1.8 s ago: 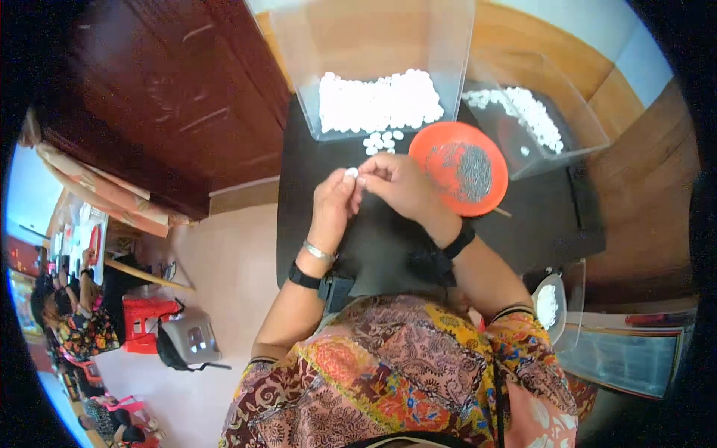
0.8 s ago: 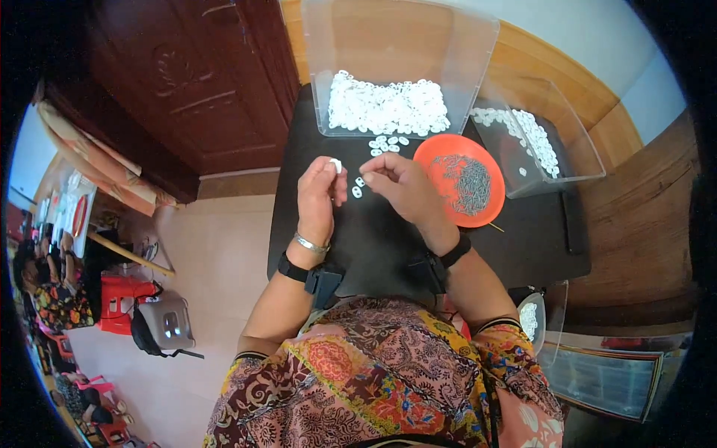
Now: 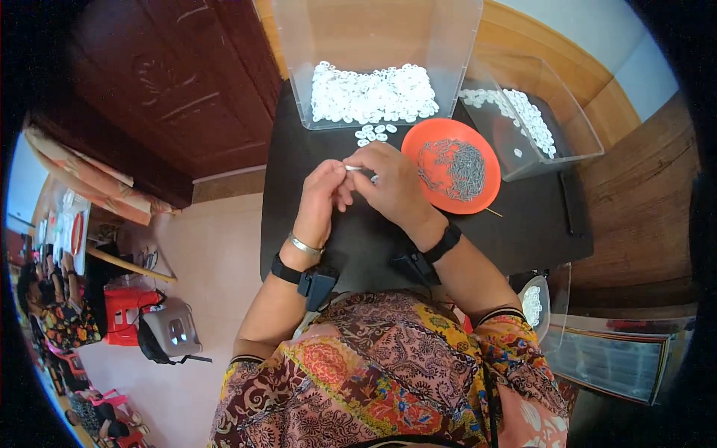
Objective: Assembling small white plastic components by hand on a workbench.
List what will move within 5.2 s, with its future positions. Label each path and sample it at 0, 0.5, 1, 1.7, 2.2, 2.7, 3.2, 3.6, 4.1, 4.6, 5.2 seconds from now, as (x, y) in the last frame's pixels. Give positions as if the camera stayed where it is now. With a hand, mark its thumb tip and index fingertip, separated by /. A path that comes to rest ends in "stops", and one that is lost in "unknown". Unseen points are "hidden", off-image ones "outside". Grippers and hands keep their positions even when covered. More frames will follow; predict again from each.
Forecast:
white plastic cord lock: (352, 168) (345, 170) (344, 171) (341, 174) (338, 174) (565, 69) hidden hidden hidden hidden hidden
white rectangular plastic insert: (348, 175) (348, 175) (348, 175) (348, 175) (348, 175) (348, 175) (348, 175) (350, 162) (352, 147) (346, 143) (302, 126)
left hand: (338, 165)/(350, 175) (335, 166)/(348, 168) (330, 164)/(340, 169) (330, 166)/(340, 177) (327, 163)/(334, 177) (317, 148)/(326, 162) (272, 107)/(287, 115) (299, 126)/(311, 136) (342, 140)/(347, 154) (343, 141)/(345, 149) (297, 126)/(302, 132)
right hand: (358, 172)/(353, 160) (353, 179)/(343, 161) (350, 179)/(344, 164) (348, 187)/(339, 165) (340, 184)/(338, 166) (560, 75)/(564, 57) (375, 145)/(371, 134) (352, 167)/(355, 163) (358, 150)/(354, 143) (354, 153)/(348, 140) (350, 189)/(345, 182)

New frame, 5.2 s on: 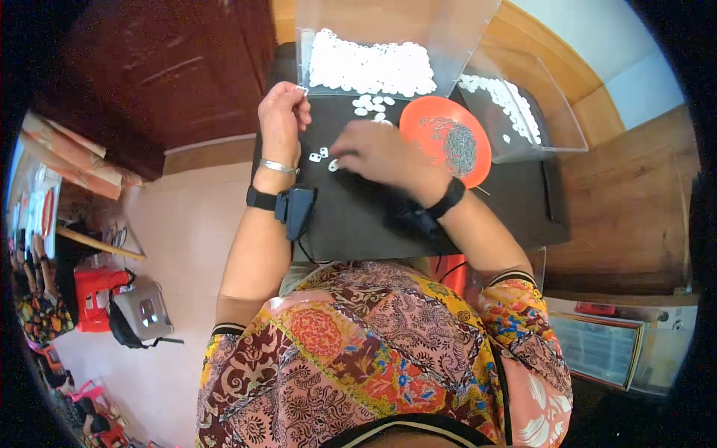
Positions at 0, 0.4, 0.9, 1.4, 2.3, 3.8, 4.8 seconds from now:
white rectangular plastic insert: (303, 90) (306, 94) (312, 98) (315, 100) (325, 102) (366, 126) (359, 127)
white oval two-hole shell: (334, 166) (349, 168) (367, 171) stops
left hand: (297, 89)/(302, 95) (300, 93)/(306, 98) (306, 96)/(310, 104) (308, 97)/(313, 104) (318, 100)/(321, 108) (365, 127)/(364, 136) (358, 129)/(361, 138)
right hand: (346, 158)/(340, 150) (353, 171)/(352, 166) (437, 133)/(435, 130) (439, 152)/(436, 151) (430, 135)/(428, 132) (379, 117)/(377, 123) (367, 123)/(368, 129)

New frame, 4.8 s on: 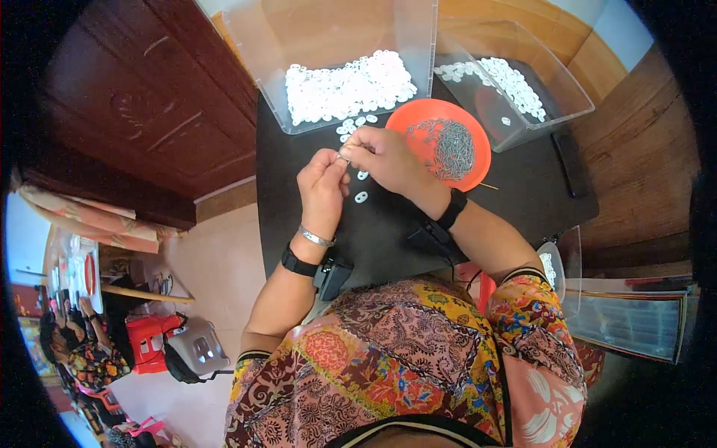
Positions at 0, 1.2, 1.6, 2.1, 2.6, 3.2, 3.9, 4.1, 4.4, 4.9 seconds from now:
white rectangular plastic insert: (342, 157) (342, 155) (295, 142) (258, 140) (273, 137) (331, 152) (342, 157) stops
white oval two-hole shell: (363, 175) (363, 175) (363, 175) (362, 175) (362, 175) (348, 138) (346, 144) (346, 144) (346, 146) (342, 151)
small metal spring: (343, 152) (343, 151) (296, 138) (256, 135) (272, 133) (331, 145) (342, 152) (342, 152) hidden hidden
left hand: (341, 160)/(346, 167) (342, 157)/(347, 165) (292, 144)/(297, 148) (256, 142)/(263, 145) (271, 138)/(277, 143) (327, 152)/(330, 158) (340, 158)/(342, 165) stops
right hand: (347, 153)/(351, 157) (347, 149)/(354, 153) (363, 164)/(360, 160) (325, 195)/(319, 186) (371, 172)/(364, 167) (359, 136)/(353, 133) (353, 142)/(346, 138) (353, 144)/(347, 140) (354, 146)/(348, 141) (347, 158)/(344, 147)

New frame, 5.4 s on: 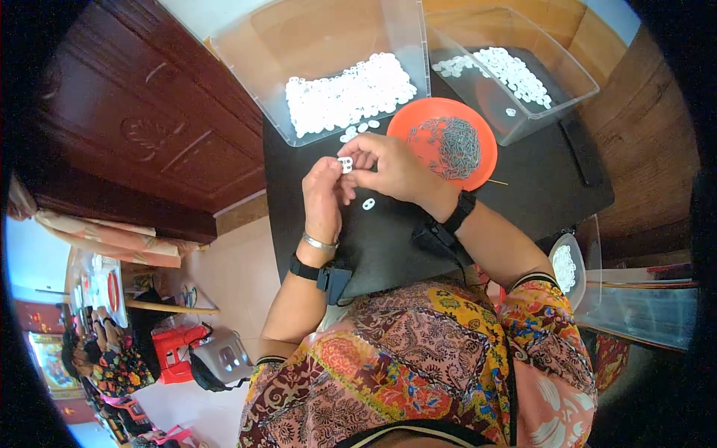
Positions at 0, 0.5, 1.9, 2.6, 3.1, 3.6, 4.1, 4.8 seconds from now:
left hand: (336, 161)/(347, 167) (332, 160)/(347, 167) (336, 163)/(349, 171) (334, 163)/(349, 174) (334, 166)/(347, 177) (334, 166)/(347, 176) (331, 160)/(344, 172) (320, 160)/(335, 171)
right hand: (350, 177)/(346, 158) (353, 177)/(344, 159) (351, 181)/(345, 165) (350, 180)/(343, 164) (350, 180)/(352, 171) (348, 182)/(351, 172) (348, 178)/(343, 160) (355, 158)/(347, 147)

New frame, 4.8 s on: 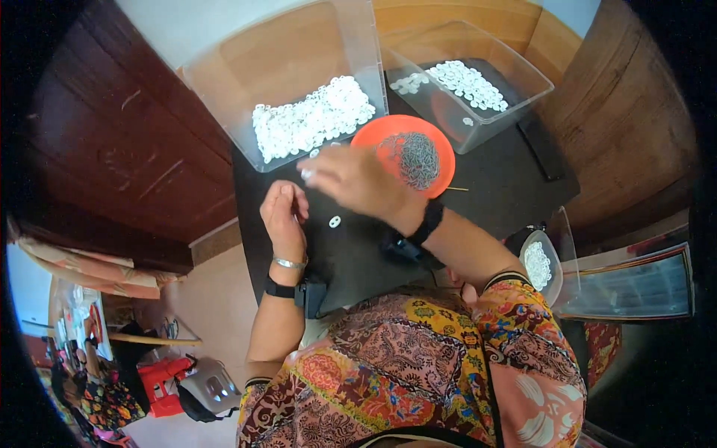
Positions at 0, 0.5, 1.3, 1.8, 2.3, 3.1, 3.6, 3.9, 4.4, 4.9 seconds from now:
white rectangular plastic insert: hidden (291, 221) (308, 201) (319, 189) (315, 182) stops
white rectangular plastic insert: hidden (287, 227) (287, 227) (287, 227) (287, 227) (305, 182) (307, 184) (316, 184) (295, 181) (299, 183)
left hand: (285, 183)/(299, 193) (242, 181)/(257, 186) (251, 178)/(263, 183) (293, 178)/(301, 185) (249, 177)/(261, 180) (290, 175)/(303, 186) (301, 183)/(306, 190) (314, 186)/(317, 194) (291, 179)/(297, 188) (297, 181)/(302, 189)
right hand: (316, 178)/(308, 169) (382, 101)/(381, 93) (315, 197)/(319, 193) (326, 180)/(323, 180) (328, 204)/(323, 202) (313, 177)/(312, 176) (316, 188)/(318, 185) (324, 186)/(328, 184) (400, 156)/(389, 153) (384, 148)/(387, 148)

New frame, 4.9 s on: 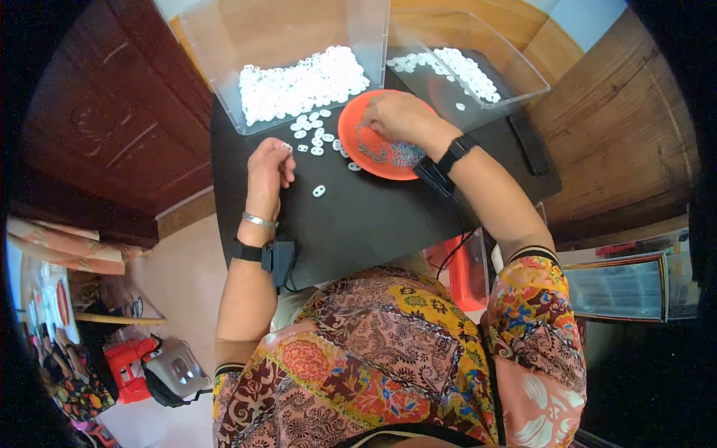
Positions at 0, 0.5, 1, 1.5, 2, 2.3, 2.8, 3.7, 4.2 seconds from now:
white rectangular plastic insert: (287, 147) (286, 145) (287, 146) (286, 142) (302, 147) (300, 147) (300, 147) (299, 146) (261, 139)
small metal spring: hidden hidden hidden hidden (319, 127) (302, 140) (302, 141) (301, 142) (262, 135)
left hand: (284, 145)/(288, 154) (283, 145)/(286, 153) (284, 146)/(288, 153) (285, 143)/(287, 149) (301, 149)/(303, 156) (299, 150)/(301, 157) (300, 151)/(304, 158) (299, 149)/(304, 156) (258, 141)/(265, 145)
right hand: (376, 122)/(379, 123) (386, 125)/(386, 124) (375, 123)/(372, 124) (378, 118)/(376, 116) (326, 127)/(326, 129) (307, 140)/(309, 145) (306, 142)/(308, 148) (308, 143)/(308, 146) (322, 197)/(319, 188)

